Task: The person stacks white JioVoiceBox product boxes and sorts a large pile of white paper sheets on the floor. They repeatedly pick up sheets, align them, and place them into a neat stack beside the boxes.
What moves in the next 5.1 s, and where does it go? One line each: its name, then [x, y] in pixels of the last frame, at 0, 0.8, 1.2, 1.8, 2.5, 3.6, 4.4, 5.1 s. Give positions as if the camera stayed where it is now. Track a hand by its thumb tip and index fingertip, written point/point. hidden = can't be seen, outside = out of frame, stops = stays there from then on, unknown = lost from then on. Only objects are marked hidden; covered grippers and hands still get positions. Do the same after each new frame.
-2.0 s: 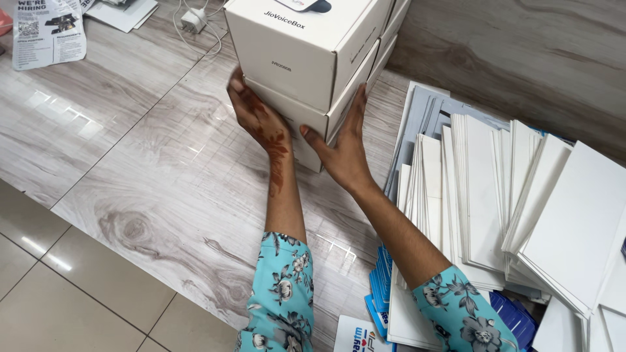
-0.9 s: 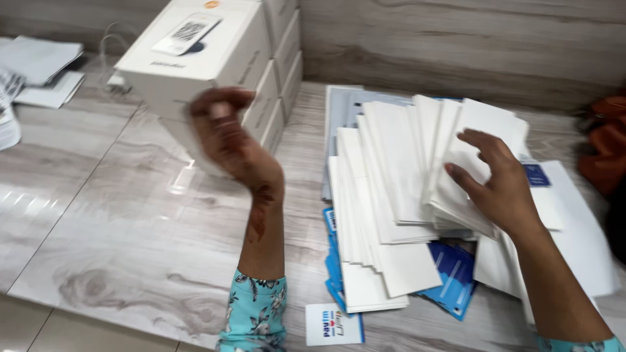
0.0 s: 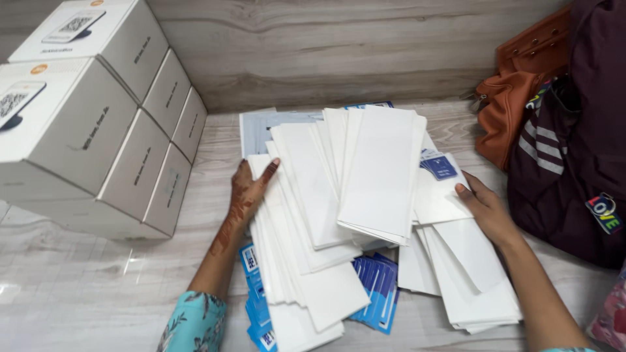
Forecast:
bundle of white sheets: [378, 173] [404, 158] [402, 161] [388, 173] [343, 205] [315, 154] [283, 165] [341, 149]
large pile of white sheets: [364, 210] [392, 209] [386, 218] [389, 223] stops
left hand: [278, 162]/[265, 163] [303, 177]/[283, 157] [307, 186]/[281, 162] [309, 178]/[297, 155] [338, 205]/[330, 185] [315, 191]/[289, 155] [348, 212]/[260, 157] [358, 245]/[307, 142]
right hand: [456, 186]/[454, 173] [486, 193]/[500, 163] [401, 210]/[418, 177] [405, 220]/[384, 199] [385, 238]/[406, 192] [333, 206]/[333, 181] [330, 214]/[329, 191] [335, 236]/[336, 204]

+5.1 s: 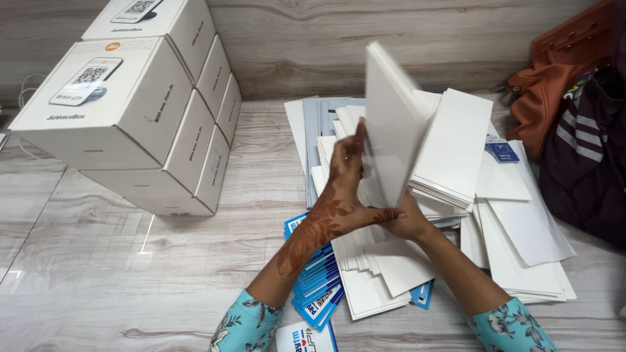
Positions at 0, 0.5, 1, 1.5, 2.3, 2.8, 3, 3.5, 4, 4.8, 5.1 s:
bundle of white sheets: [391, 127] [290, 109] [256, 132] [248, 136] [257, 136] stops
bundle of white sheets: [454, 146] [454, 146] [454, 146] [454, 146] [457, 141] [388, 158] [383, 164] [401, 106] [363, 120] [364, 114] [381, 130]
left hand: [406, 218]/[361, 119] [320, 149]/[268, 109] [282, 151]/[247, 128] [268, 144]/[256, 128] [401, 185]/[390, 168] [369, 165]/[357, 158] [367, 170]/[356, 155] [368, 153]/[349, 116] [398, 178]/[321, 111] [392, 188]/[339, 108] [386, 217]/[364, 114]
right hand: [368, 218]/[370, 187] [330, 216]/[344, 162] [323, 223]/[331, 170] [324, 222]/[325, 173] [406, 167]/[430, 138] [362, 227]/[364, 181] [361, 223]/[367, 177] [407, 159]/[397, 149] [389, 180]/[385, 171] [360, 210]/[364, 159] [365, 227]/[371, 162]

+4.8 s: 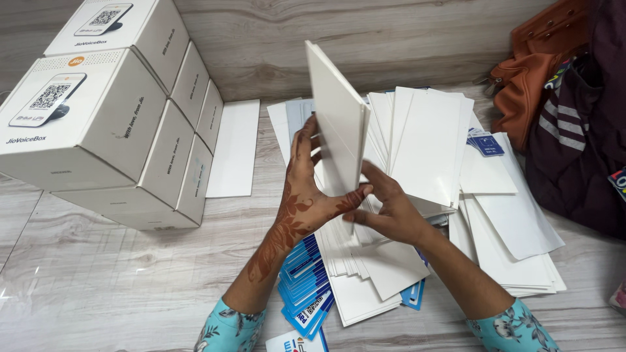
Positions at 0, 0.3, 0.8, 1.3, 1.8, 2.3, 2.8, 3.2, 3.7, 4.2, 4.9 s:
bundle of white sheets: [339, 122] [359, 138] [366, 135] [374, 138] [359, 119] [241, 147] [235, 146] [234, 143] [233, 146] stops
bundle of white sheets: hidden hidden hidden hidden hidden [432, 149] [432, 149] [432, 149] [432, 149] [432, 149] [395, 158]
left hand: [374, 197]/[316, 114] [370, 227]/[341, 121] [370, 222]/[338, 122] [371, 228]/[342, 137] [359, 201]/[319, 138] [271, 161]/[237, 152] [255, 155]/[238, 134] [262, 158]/[255, 139] [238, 204]/[253, 182] [356, 179]/[343, 138] [378, 151]/[355, 140]
right hand: [345, 218]/[347, 165] [353, 234]/[356, 166] [349, 237]/[350, 189] [349, 237]/[347, 192] [343, 225]/[352, 153] [333, 226]/[326, 178] [334, 228]/[323, 186] [334, 226]/[324, 188] [334, 229]/[324, 194] [367, 179]/[371, 155] [365, 212]/[372, 169]

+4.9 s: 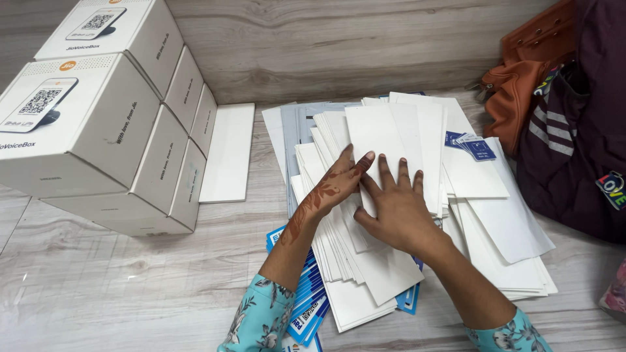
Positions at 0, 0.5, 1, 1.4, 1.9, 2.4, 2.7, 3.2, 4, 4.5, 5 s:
bundle of white sheets: [386, 161] [385, 163] [381, 164] [370, 164] [388, 122] [453, 110] [366, 141] [390, 138] [364, 124] [236, 154] [233, 148]
left hand: [370, 154]/[349, 144] [370, 169]/[345, 143] [373, 177]/[343, 140] [363, 174]/[331, 133] [379, 179]/[338, 113] [400, 187]/[372, 109] [381, 204]/[335, 99] [401, 220]/[351, 110] [369, 186]/[322, 126] [264, 164]/[227, 147] [257, 159]/[252, 136]
right hand: [358, 215]/[365, 172] [362, 183]/[381, 140] [365, 177]/[393, 135] [376, 168]/[408, 124] [414, 141]/[419, 121] [402, 176]/[434, 155] [362, 208]/[373, 172] [357, 219]/[362, 221] [339, 225]/[355, 177] [311, 244]/[313, 202] [311, 242]/[310, 204]

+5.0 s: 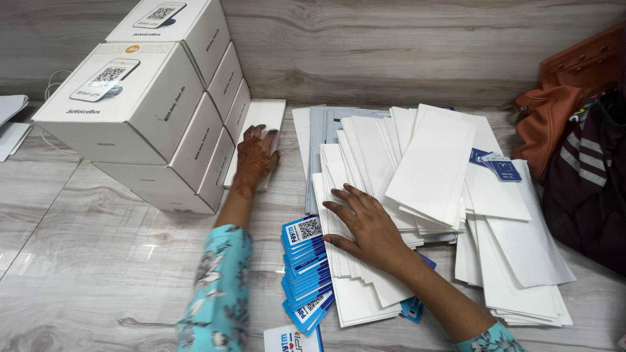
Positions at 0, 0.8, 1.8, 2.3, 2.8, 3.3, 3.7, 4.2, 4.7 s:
bundle of white sheets: [433, 164] [433, 164] [405, 167] [431, 131] [473, 156] [406, 133] [345, 131] [364, 139] [373, 119]
left hand: [279, 155]/[276, 132] [262, 198]/[284, 165] [389, 166]/[370, 153] [391, 163]/[384, 130] [427, 242]/[422, 127] [404, 211]/[376, 120] [345, 132]/[355, 129] [336, 132]/[365, 128] [384, 211]/[370, 105]
right hand: [323, 240]/[326, 203] [325, 241]/[326, 209] [389, 197]/[407, 160] [419, 165]/[450, 131] [393, 219]/[391, 208] [385, 213]/[401, 159] [387, 210]/[402, 168] [389, 239]/[373, 169] [366, 241]/[383, 152]

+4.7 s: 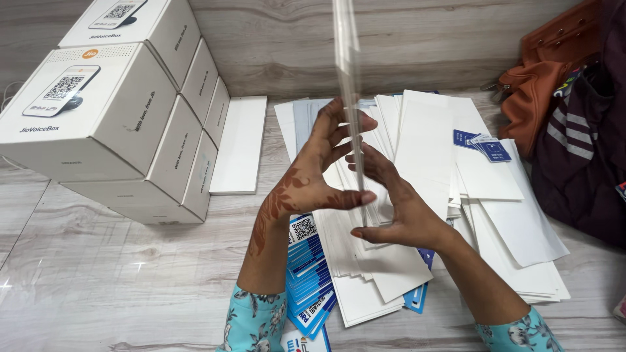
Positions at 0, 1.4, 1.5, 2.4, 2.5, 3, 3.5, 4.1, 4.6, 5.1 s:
bundle of white sheets: [352, 112] [316, 126] [286, 138] [239, 138] stops
bundle of white sheets: hidden [416, 153] [416, 153] [416, 153] [416, 153] [416, 153] [416, 153] [391, 167] [383, 172] [387, 167]
left hand: [371, 206]/[349, 97] [337, 175]/[294, 122] [306, 166]/[265, 130] [252, 194]/[263, 162] [245, 198]/[261, 166] [241, 196]/[265, 165] [352, 163]/[342, 125] [372, 150]/[349, 140] [373, 150]/[347, 136] [376, 155]/[349, 135]
right hand: [356, 236]/[366, 145] [338, 227]/[331, 178] [332, 231]/[323, 188] [320, 244]/[310, 208] [321, 244]/[310, 210] [320, 245]/[312, 213] [380, 171]/[396, 140] [373, 185]/[401, 139] [383, 176]/[420, 131] [391, 165]/[432, 125]

